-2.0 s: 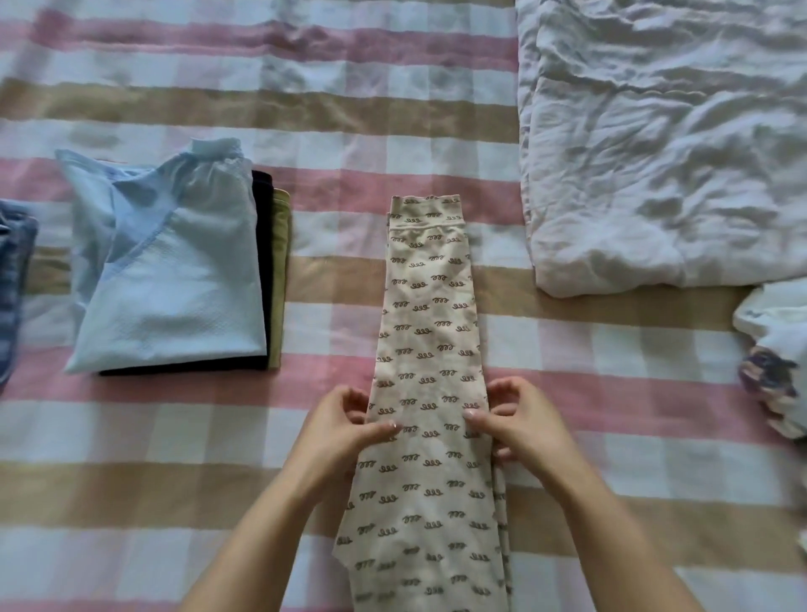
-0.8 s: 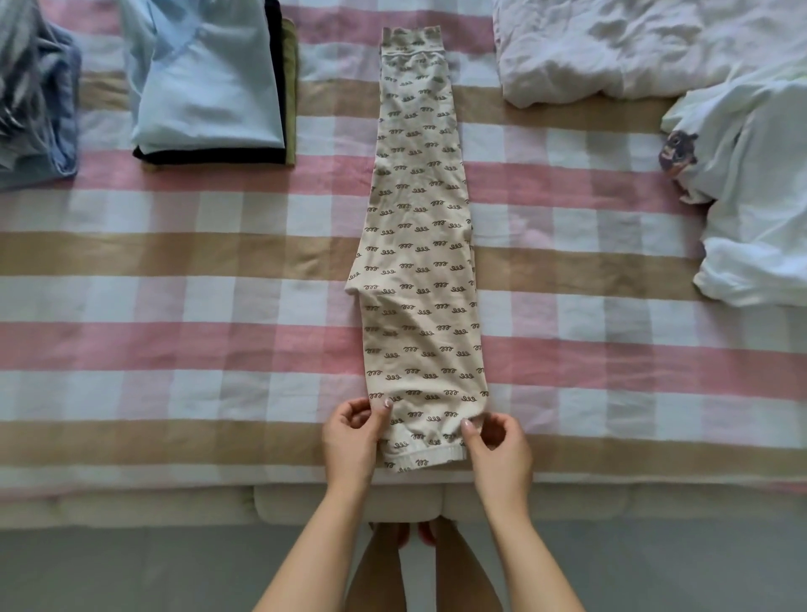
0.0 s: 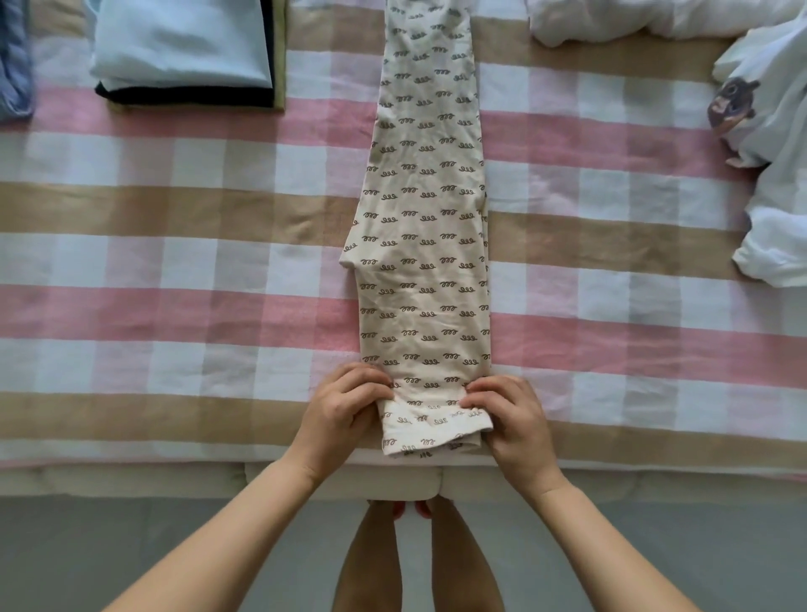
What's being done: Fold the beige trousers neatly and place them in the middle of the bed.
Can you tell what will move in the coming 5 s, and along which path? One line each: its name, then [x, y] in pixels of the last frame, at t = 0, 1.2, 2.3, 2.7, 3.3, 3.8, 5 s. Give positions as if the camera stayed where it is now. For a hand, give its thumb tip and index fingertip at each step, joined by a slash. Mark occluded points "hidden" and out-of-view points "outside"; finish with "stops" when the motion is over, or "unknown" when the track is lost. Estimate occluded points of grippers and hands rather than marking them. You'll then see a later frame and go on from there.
beige patterned trousers: [422, 208] [424, 191] [423, 264] [417, 238] [422, 319] [424, 312] outside
left hand: [385, 386]/[389, 393] [380, 294]/[362, 282] [399, 76]/[382, 69] [402, 74]/[400, 46] [378, 394]/[398, 391] [409, 299]/[389, 309] outside
right hand: [469, 411]/[463, 401] [472, 315]/[477, 317] [432, 84]/[450, 78] [452, 72]/[458, 58] [468, 399]/[458, 390] [436, 301]/[449, 314] outside

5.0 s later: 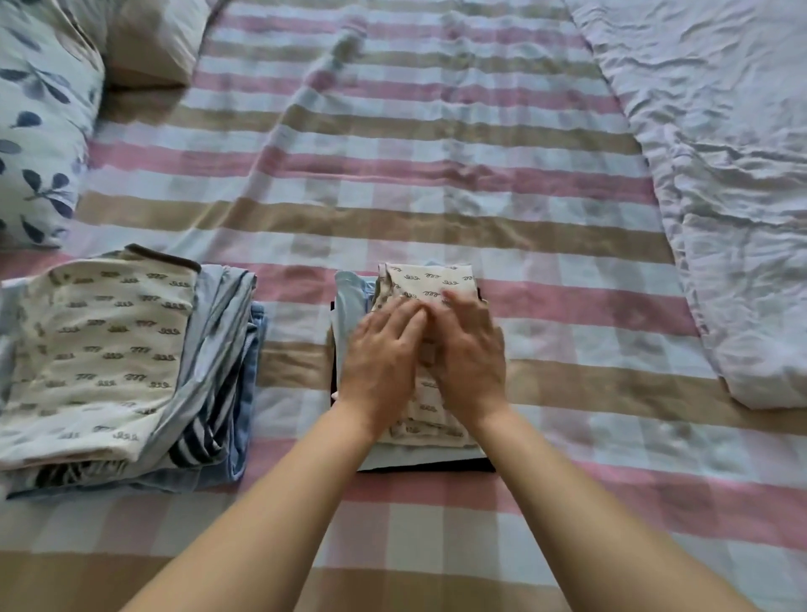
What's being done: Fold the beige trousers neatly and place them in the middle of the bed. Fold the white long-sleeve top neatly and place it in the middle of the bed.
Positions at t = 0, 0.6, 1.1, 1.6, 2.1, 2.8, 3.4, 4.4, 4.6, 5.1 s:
left hand: [409, 336]/[420, 299] [405, 405]/[408, 353] outside outside outside outside outside unknown
right hand: [437, 329]/[434, 290] [545, 420]/[529, 389] outside outside outside outside outside unknown

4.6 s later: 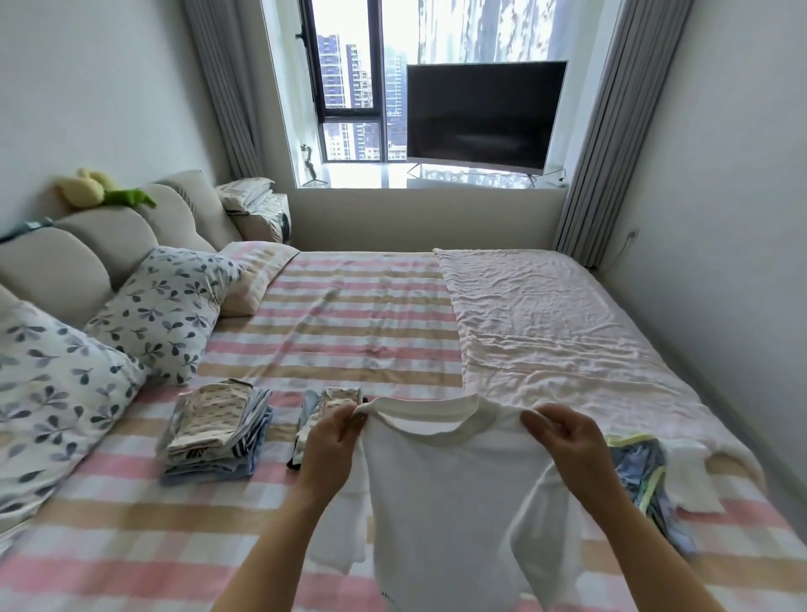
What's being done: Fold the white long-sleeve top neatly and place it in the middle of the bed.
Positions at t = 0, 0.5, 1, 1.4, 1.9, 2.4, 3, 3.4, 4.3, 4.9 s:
white long-sleeve top: [448, 505] [453, 492] [458, 502] [445, 543] [435, 540] [429, 546] [434, 535] [445, 540] [455, 533] [430, 525]
left hand: [361, 411]/[368, 422] [364, 432]/[353, 452] [360, 421]/[353, 439] [365, 461]/[363, 474] [383, 460]/[381, 466] [386, 455]/[381, 453] [512, 495]/[522, 493] [523, 500]/[520, 493] [526, 489]/[521, 488] [491, 490]/[490, 475]
right hand: [518, 416]/[520, 427] [549, 417]/[547, 423] [555, 452]/[560, 470] [515, 473]/[518, 485] [486, 465]/[487, 470] [473, 456]/[480, 460] [570, 571]/[584, 571] [570, 578]/[582, 568] [632, 568]/[639, 584] [562, 523]/[564, 521]

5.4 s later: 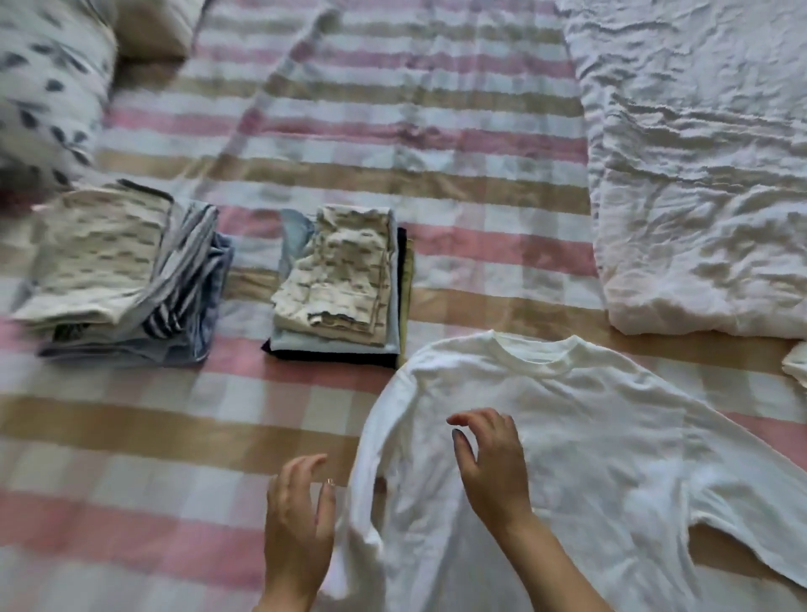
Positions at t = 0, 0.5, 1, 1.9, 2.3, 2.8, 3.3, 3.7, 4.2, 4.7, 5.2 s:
white long-sleeve top: [542, 511] [534, 508] [507, 495] [481, 471] [444, 475] [472, 472] [527, 479] [534, 474] [549, 482] [603, 496] [634, 493]
left hand: [327, 476]/[328, 463] [342, 541]/[332, 549] [238, 452]/[238, 451] [186, 443]/[186, 438] [166, 436]/[168, 440] [225, 451]/[240, 437] [397, 405]/[407, 383] [459, 407]/[442, 365] [496, 421]/[487, 386] outside outside
right hand: [457, 436]/[448, 424] [385, 411]/[378, 385] [369, 376]/[375, 372] [311, 432]/[318, 386] [217, 459]/[219, 446] [297, 414]/[292, 437] [592, 390]/[588, 423] [602, 414]/[614, 397] [622, 425]/[623, 404] outside outside

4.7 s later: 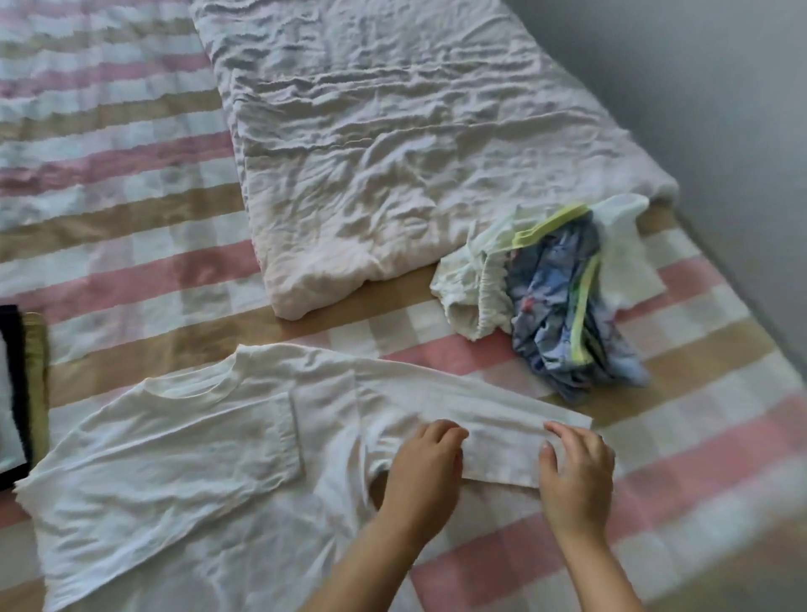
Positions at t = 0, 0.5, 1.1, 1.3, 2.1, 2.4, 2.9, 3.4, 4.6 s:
white long-sleeve top: [240, 517] [286, 489] [221, 527] [207, 530] [251, 537] [251, 537] [246, 518] [239, 515] [230, 462]
left hand: [454, 450]/[465, 432] [549, 440]/[550, 421] [219, 392]/[230, 392] [51, 451]/[64, 449] [57, 556]/[49, 539] outside outside outside [16, 448]/[7, 469]
right hand: [544, 452]/[546, 429] [554, 446]/[568, 454] [330, 418]/[316, 409] [289, 431]/[264, 425] [287, 476]/[299, 442] outside outside outside/[388, 592] [317, 332]/[329, 359]

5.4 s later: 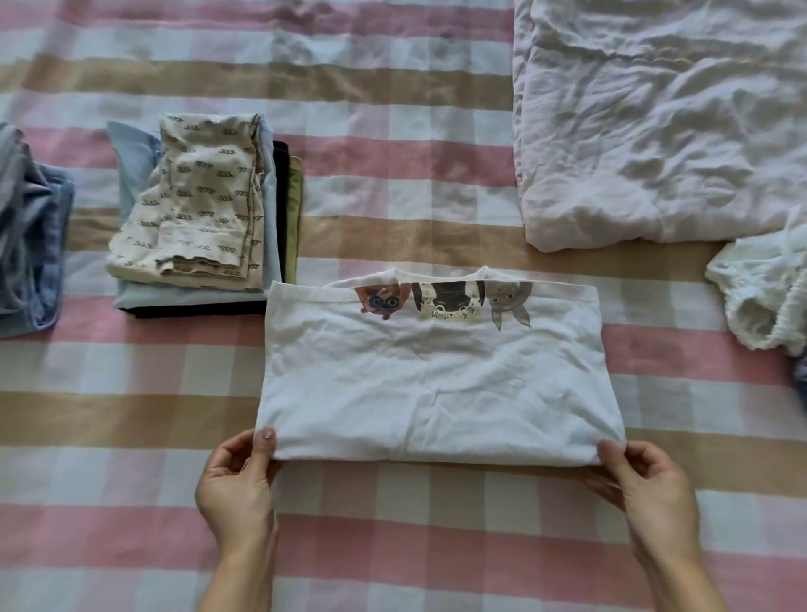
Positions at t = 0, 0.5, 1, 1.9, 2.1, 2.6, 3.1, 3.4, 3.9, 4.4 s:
white long-sleeve top: [438, 372] [435, 414] [417, 415] [386, 415] [352, 415] [348, 414] [255, 357] [152, 189] [181, 198] [163, 189]
left hand: [264, 426]/[259, 432] [284, 466]/[263, 451] [581, 388]/[567, 364] [366, 344]/[372, 322] [292, 355]/[294, 334] [281, 400]/[265, 392] [211, 336]/[191, 322] [75, 154]/[72, 156] [119, 181]/[118, 194] [345, 357]/[348, 331]
right hand: [599, 438]/[601, 452] [597, 480]/[617, 459] [589, 474]/[603, 459] [349, 521]/[348, 541] [273, 492]/[262, 517] [410, 406]/[432, 391] [326, 330]/[337, 319] [217, 153]/[231, 159] [249, 172]/[264, 180] [457, 354]/[455, 340]

